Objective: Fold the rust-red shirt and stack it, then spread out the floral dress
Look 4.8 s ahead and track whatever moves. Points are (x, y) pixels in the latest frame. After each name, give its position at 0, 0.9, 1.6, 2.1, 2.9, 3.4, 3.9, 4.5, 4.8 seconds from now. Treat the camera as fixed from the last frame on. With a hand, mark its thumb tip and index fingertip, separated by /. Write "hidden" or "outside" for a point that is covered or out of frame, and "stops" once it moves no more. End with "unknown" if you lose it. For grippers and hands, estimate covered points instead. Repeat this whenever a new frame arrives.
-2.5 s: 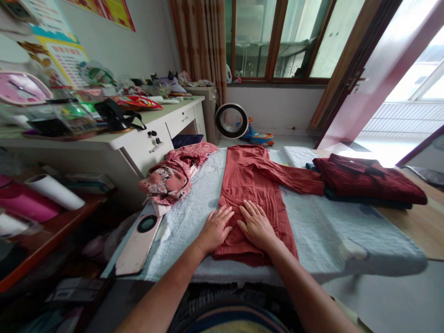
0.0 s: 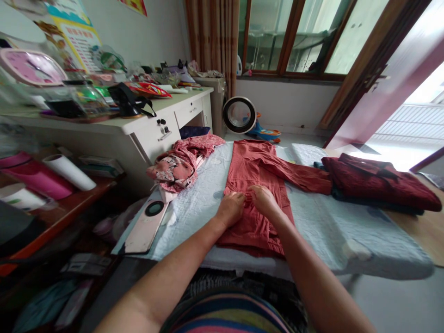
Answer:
left hand: (245, 203)/(247, 202) (244, 193)/(245, 194) (238, 190)/(242, 191) (239, 189)/(242, 189) (240, 190)/(243, 191) stops
right hand: (253, 193)/(247, 193) (247, 194)/(247, 195) (255, 196)/(248, 194) (243, 190)/(244, 192) (247, 192)/(244, 194) (247, 192)/(245, 195) (251, 193)/(246, 195) stops

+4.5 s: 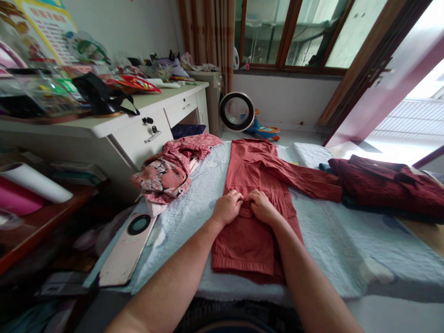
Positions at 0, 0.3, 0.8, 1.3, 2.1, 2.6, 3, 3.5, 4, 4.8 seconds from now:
right hand: (254, 204)/(246, 204) (253, 204)/(246, 204) (248, 202)/(244, 204) (249, 202)/(246, 205) (250, 203)/(245, 204) (246, 201)/(246, 204) (247, 202)/(244, 204) (244, 200)/(243, 203) (245, 200)/(245, 204) (248, 200)/(247, 205)

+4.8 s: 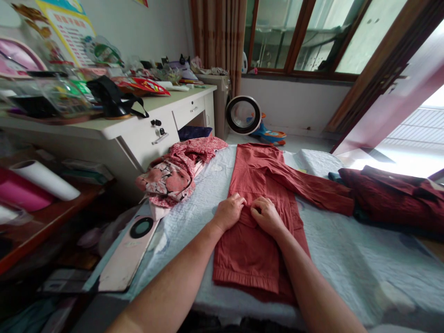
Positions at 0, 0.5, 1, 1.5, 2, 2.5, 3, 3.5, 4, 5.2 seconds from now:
left hand: (243, 205)/(246, 206) (241, 205)/(246, 206) (245, 205)/(245, 207) (245, 204)/(245, 207) (237, 202)/(240, 202) stops

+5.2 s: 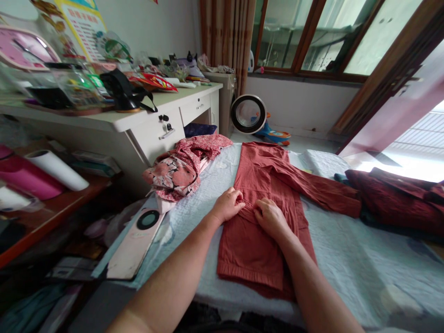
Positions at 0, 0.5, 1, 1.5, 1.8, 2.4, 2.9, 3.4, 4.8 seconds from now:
left hand: (243, 203)/(242, 201) (241, 203)/(243, 203) (240, 203)/(243, 202) (246, 206)/(243, 205) (245, 207)/(243, 204) (245, 205)/(243, 204) (244, 204)/(243, 203) (244, 204)/(243, 203) (251, 212)/(248, 208)
right hand: (257, 209)/(256, 213) (256, 209)/(247, 210) (261, 212)/(250, 215) (258, 211)/(255, 210) (255, 211)/(256, 204) (254, 210)/(256, 204) (261, 213)/(255, 199) stops

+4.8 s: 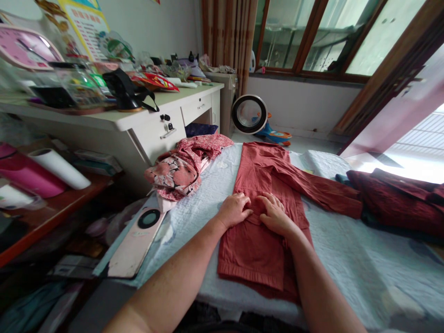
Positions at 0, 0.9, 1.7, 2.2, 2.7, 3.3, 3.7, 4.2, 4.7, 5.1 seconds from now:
right hand: (264, 216)/(256, 199) (263, 217)/(255, 200) (261, 212)/(259, 214) (260, 212)/(260, 215) (261, 212)/(258, 211) (255, 210)/(258, 211) (258, 211)/(257, 210) (263, 213)/(258, 209) stops

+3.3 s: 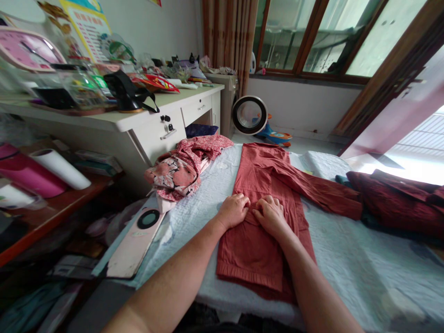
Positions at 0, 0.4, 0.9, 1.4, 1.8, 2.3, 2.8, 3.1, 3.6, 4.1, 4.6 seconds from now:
right hand: (254, 210)/(257, 211) (257, 212)/(257, 211) (263, 214)/(257, 210) (266, 216)/(256, 209) (263, 215)/(255, 209) (255, 211)/(256, 209) (252, 210)/(256, 209) (255, 211)/(255, 209) stops

